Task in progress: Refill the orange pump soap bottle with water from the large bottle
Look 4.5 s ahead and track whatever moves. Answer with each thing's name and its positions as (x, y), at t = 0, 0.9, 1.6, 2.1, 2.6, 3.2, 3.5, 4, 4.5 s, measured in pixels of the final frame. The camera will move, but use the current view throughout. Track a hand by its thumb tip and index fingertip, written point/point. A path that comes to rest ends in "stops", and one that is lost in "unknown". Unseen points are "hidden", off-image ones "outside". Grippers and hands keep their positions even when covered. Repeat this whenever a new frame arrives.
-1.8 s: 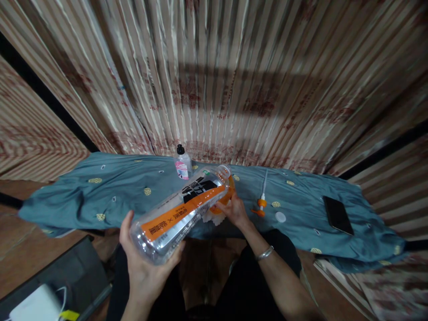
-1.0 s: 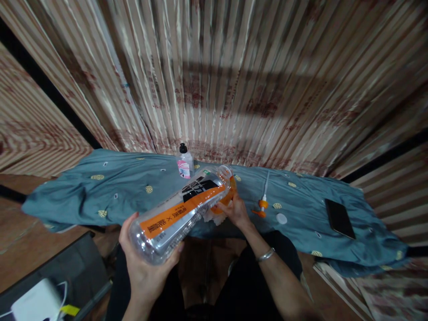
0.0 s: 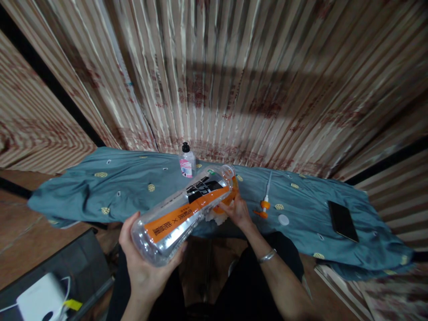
left hand: (178, 240)/(135, 214) (180, 236)/(131, 211) (178, 236)/(130, 210) (184, 237)/(133, 210) (181, 240)/(135, 211) (180, 237)/(137, 208) (183, 237)/(134, 210) (184, 238)/(134, 208) (184, 236)/(136, 204)

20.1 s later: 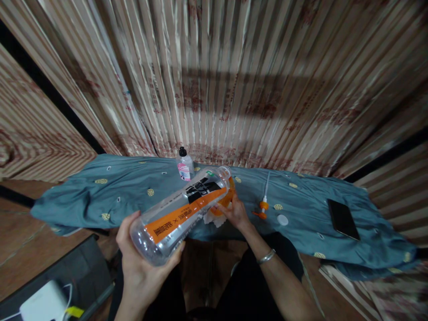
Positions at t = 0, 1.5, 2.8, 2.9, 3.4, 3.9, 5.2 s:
right hand: (213, 203)/(221, 192) (212, 204)/(229, 182) (214, 204)/(224, 187) stops

